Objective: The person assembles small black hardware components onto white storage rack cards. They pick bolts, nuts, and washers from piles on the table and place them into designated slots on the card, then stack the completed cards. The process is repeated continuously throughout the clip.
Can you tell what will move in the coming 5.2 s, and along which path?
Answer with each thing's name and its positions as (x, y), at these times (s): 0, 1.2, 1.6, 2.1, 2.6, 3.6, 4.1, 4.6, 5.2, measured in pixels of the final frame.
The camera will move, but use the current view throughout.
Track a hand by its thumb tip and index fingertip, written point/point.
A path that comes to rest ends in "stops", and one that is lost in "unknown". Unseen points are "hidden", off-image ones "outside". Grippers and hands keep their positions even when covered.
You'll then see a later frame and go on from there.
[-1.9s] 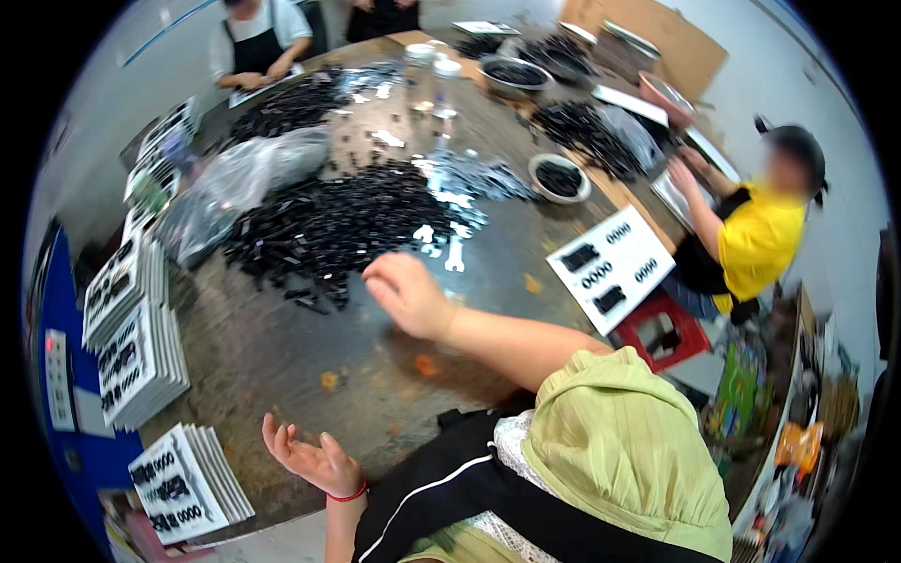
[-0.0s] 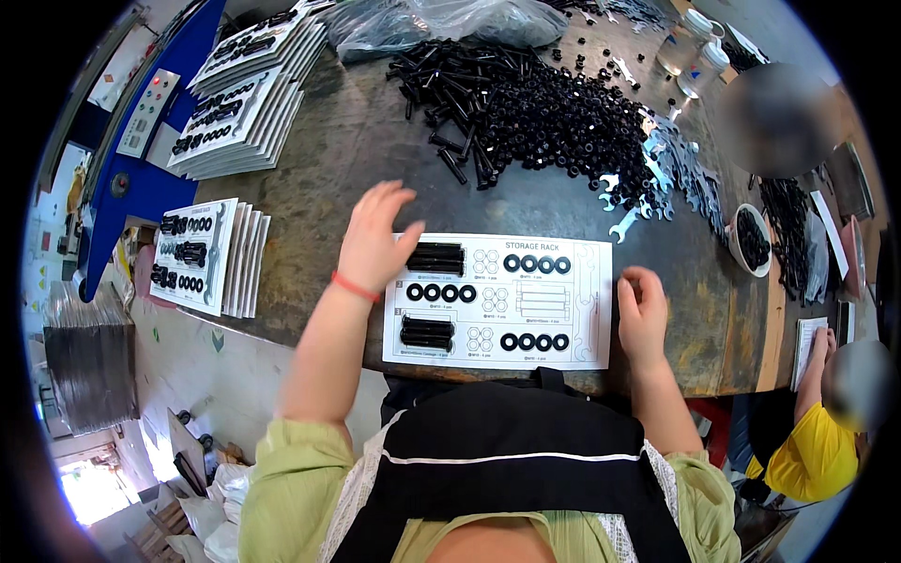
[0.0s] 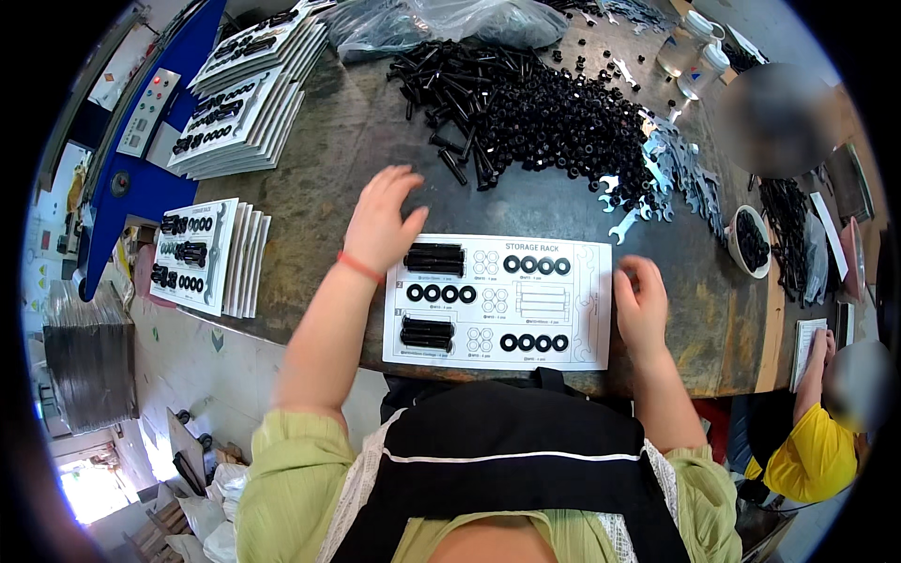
bunch of long black bolts: hidden (386, 205) (373, 227) (544, 302) (542, 293) (535, 297) stops
flat silver wrench: hidden hidden hidden hidden hidden hidden (609, 256) (572, 274) (578, 274)
left hand: (418, 214)/(417, 182) (379, 223)/(371, 220) (375, 253)/(366, 255) (521, 313)/(523, 294) (528, 309)/(526, 283) (346, 255)/(333, 247) (346, 259)/(338, 254) stops
right hand: (613, 277)/(615, 265) (510, 176)/(514, 180) (617, 224)/(619, 224) (578, 321)/(584, 312) (557, 310)/(560, 282) (658, 211)/(665, 210) (611, 271)/(622, 278) (569, 306)/(587, 293) (574, 302)/(590, 291)

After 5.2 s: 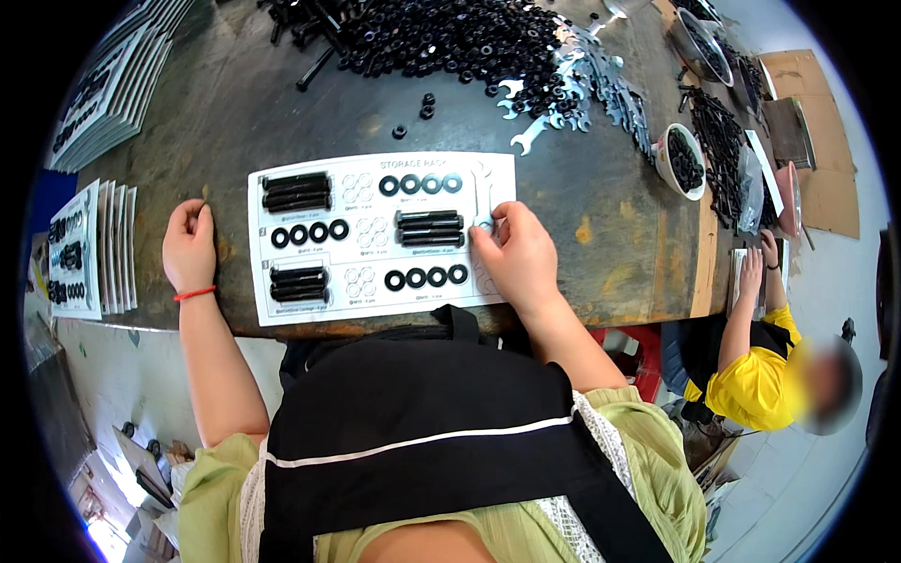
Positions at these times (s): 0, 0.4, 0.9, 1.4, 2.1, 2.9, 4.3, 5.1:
flat silver wrench: hidden hidden (599, 108) (611, 111) (488, 258) stops
bunch of four black nuts: hidden hidden hidden hidden hidden (432, 105) (419, 125) (358, 290)
left hand: (205, 209)/(201, 206) (204, 205)/(199, 203) (200, 208)/(195, 205) (204, 208)/(199, 207) (202, 207)/(200, 206) (432, 126)/(416, 106) (388, 146)/(377, 121) (334, 265)/(333, 213)
right hand: (478, 232)/(498, 218) (586, 110)/(594, 109) (594, 110)/(598, 114) (601, 123)/(604, 130) (482, 287)/(503, 275) (433, 97)/(441, 93) (438, 140)/(448, 113) (396, 246)/(392, 202)

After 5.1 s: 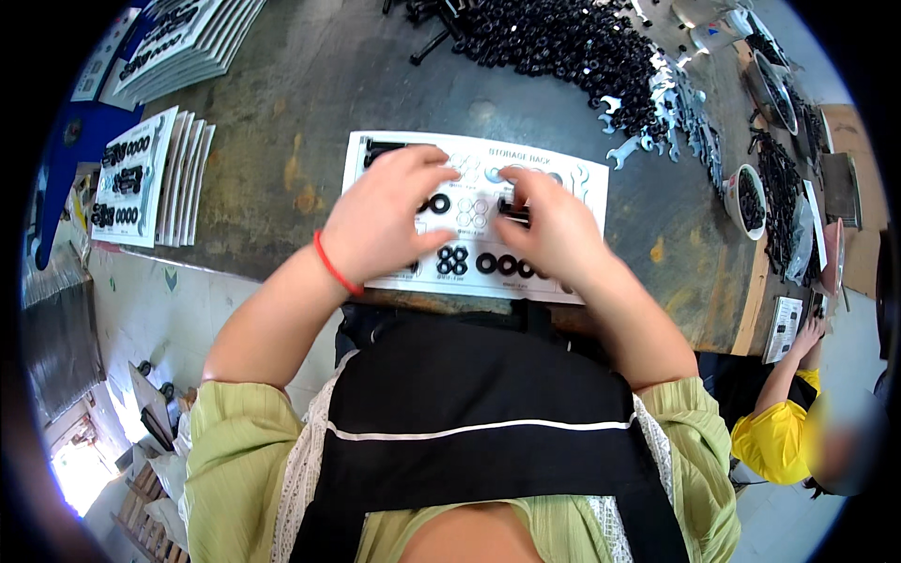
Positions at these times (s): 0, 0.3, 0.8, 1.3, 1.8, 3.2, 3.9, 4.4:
bunch of four black nuts: hidden hidden (534, 94) (533, 90) (520, 82) (507, 134) (475, 216) (475, 216)
left hand: (445, 225)/(456, 176) (524, 83)/(523, 51) (529, 102)/(500, 101) (500, 94)/(492, 80) (504, 86)/(486, 82) (485, 152)/(483, 127) (520, 118)/(520, 83) (540, 102)/(538, 75)
right hand: (504, 221)/(506, 181) (554, 88)/(568, 73) (543, 108)/(544, 96) (568, 116)/(563, 99) (542, 100)/(544, 87) (521, 159)/(528, 135) (567, 113)/(574, 94) (565, 128)/(570, 114)

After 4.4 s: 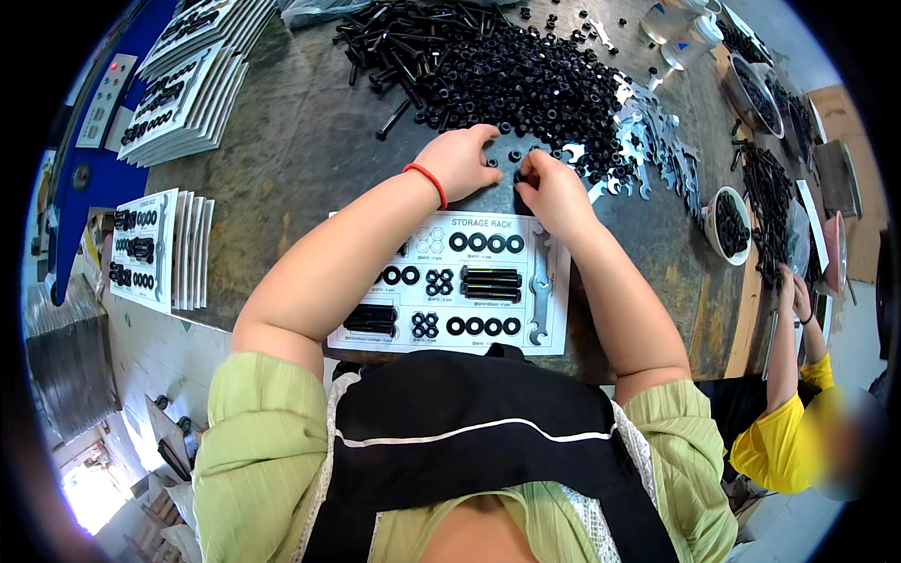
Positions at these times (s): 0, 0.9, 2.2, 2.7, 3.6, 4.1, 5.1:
white storage rack card: (448, 281) (448, 281) (448, 281) (446, 297) (364, 287) (316, 314) (295, 303)
bunch of long black bolts: (491, 284) (491, 284) (491, 284) (491, 284) (491, 284) (491, 284) (340, 311)
bunch of four black nuts: (508, 163) (502, 158) (393, 255) (317, 347) stops
left hand: (492, 166)/(488, 137) (491, 175)/(490, 149) (411, 245)/(415, 222) (373, 383)/(334, 334) (335, 352)/(329, 342) (341, 401)/(353, 399) (314, 364)/(294, 348)
right hand: (519, 186)/(523, 171) (514, 156)/(514, 148) (443, 247)/(444, 226) (566, 299)/(581, 266) (496, 331)/(495, 299) (420, 405)/(408, 380) (324, 314)/(314, 305)

